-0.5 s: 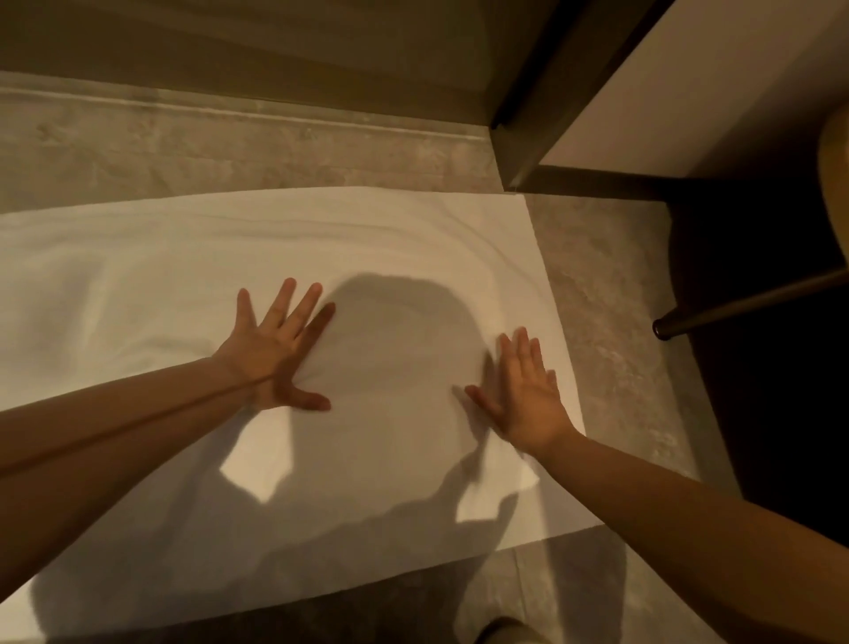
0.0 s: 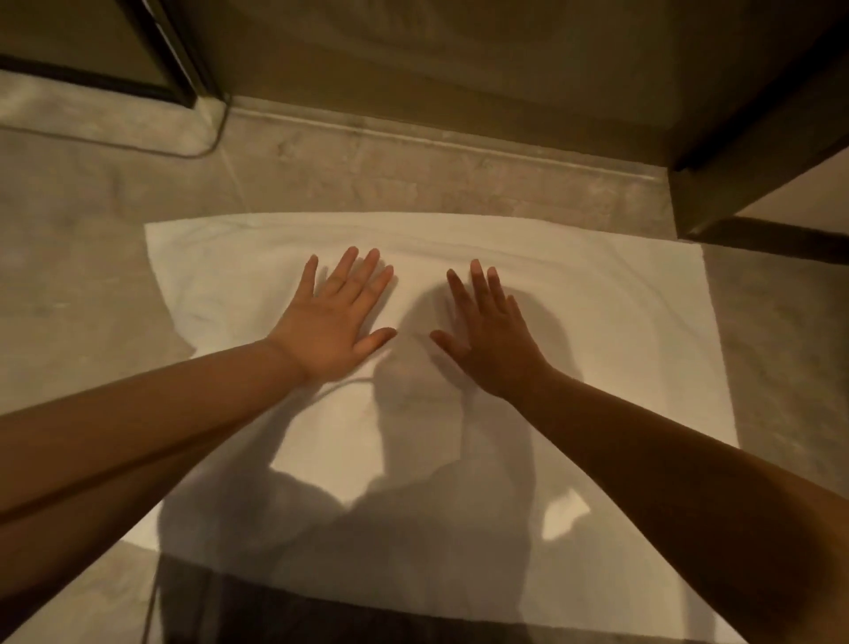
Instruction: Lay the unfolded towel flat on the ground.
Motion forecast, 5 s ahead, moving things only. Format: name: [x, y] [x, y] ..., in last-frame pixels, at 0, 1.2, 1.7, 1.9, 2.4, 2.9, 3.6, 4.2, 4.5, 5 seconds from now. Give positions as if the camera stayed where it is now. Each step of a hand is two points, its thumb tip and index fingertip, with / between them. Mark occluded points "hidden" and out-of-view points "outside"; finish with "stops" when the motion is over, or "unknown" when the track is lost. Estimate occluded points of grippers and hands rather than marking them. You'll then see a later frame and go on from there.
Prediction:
white towel: [431, 385] [402, 377] [405, 369] [410, 373] [396, 371] [395, 343] [429, 396] [431, 394] [428, 395] [436, 393]
left hand: [394, 326]/[387, 263] [285, 324]/[285, 260] [291, 371]/[299, 311] [289, 371]/[295, 311] [406, 445]/[419, 377] [530, 499]/[554, 442] [293, 390]/[260, 319] [309, 388]/[276, 316] [312, 389]/[278, 316] [349, 405]/[352, 335]
right hand: [431, 330]/[452, 271] [388, 323]/[415, 263] [374, 352]/[396, 289] [407, 366]/[424, 311] [480, 412]/[504, 354] [632, 521]/[683, 475] [502, 392]/[544, 343] [520, 393]/[561, 344] [522, 392]/[564, 343] [496, 398]/[530, 332]

